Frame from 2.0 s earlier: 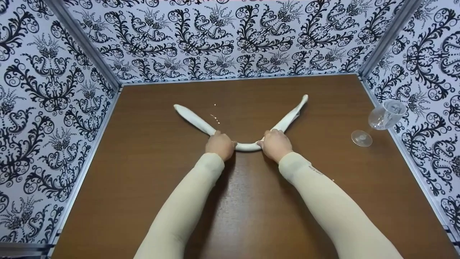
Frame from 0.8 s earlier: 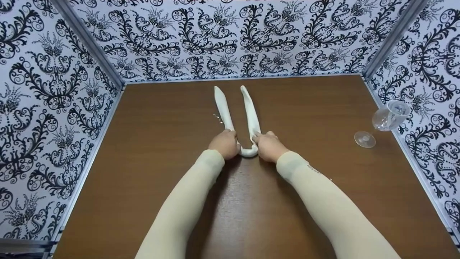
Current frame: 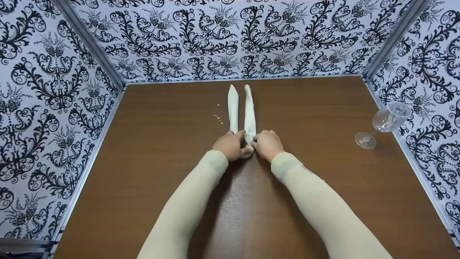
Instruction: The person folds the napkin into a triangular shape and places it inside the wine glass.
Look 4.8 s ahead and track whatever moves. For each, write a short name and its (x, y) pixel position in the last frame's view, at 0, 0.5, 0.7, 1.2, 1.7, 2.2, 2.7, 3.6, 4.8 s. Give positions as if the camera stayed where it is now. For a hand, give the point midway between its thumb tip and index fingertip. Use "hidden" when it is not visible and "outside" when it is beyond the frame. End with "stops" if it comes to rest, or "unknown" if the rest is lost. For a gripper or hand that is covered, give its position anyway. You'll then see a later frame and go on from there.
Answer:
white rolled cloth napkin: (249, 132) (244, 126) (241, 124) (240, 122) stops
clear wine glass: (385, 122) (385, 122) (385, 122) (385, 122) (385, 122) (385, 122) (385, 122) (384, 120) (281, 110)
right hand: (254, 145) (253, 147) (253, 152) (266, 140) (333, 111) (410, 112) (407, 118) (385, 118) (283, 108)

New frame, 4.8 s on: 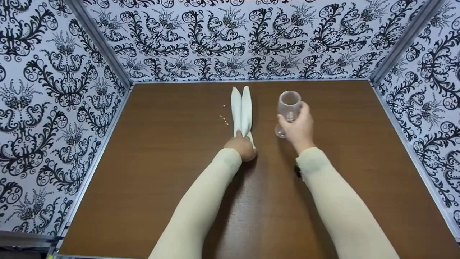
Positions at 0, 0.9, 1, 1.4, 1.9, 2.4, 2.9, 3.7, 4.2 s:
clear wine glass: (287, 112) (267, 118) stops
right hand: (290, 110) (269, 116) (269, 116) (269, 116) (269, 116) (269, 116) (270, 117) (276, 141) (271, 146)

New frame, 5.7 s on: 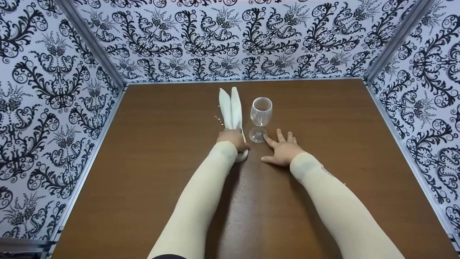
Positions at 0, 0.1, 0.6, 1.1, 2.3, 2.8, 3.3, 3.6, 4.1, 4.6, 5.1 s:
white rolled cloth napkin: (234, 122) (234, 122) (233, 121) (232, 121) (217, 114) (213, 106) (212, 103) (212, 101) (206, 92) (201, 80) (203, 74)
left hand: (246, 144) (245, 146) (242, 147) (237, 146) (228, 125) (227, 118) (225, 115) (225, 110) (221, 99) (221, 88) (225, 80)

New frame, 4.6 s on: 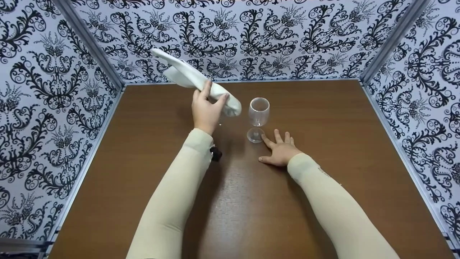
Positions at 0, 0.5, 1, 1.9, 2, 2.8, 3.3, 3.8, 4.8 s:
white rolled cloth napkin: (198, 81) (201, 74) (208, 69) (226, 68) (227, 68) (229, 73) (230, 73) (230, 75) (231, 71)
left hand: (219, 88) (222, 80) (232, 76) (252, 81) (255, 83) (260, 88) stops

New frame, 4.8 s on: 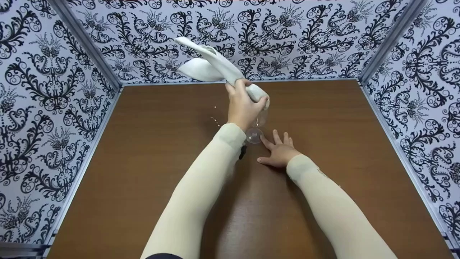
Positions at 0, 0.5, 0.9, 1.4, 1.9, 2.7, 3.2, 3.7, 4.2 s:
white rolled cloth napkin: (229, 72) (230, 73) (236, 74) (241, 78) (240, 84) (241, 89) stops

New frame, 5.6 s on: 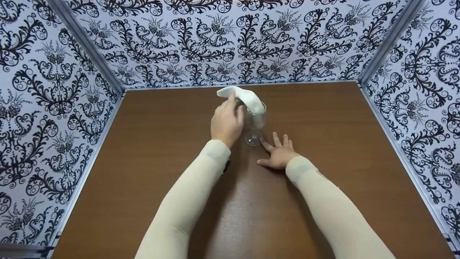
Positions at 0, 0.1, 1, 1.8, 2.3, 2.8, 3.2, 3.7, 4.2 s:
white rolled cloth napkin: (246, 96) (246, 96) (246, 96) (246, 97) (242, 95) (234, 94) stops

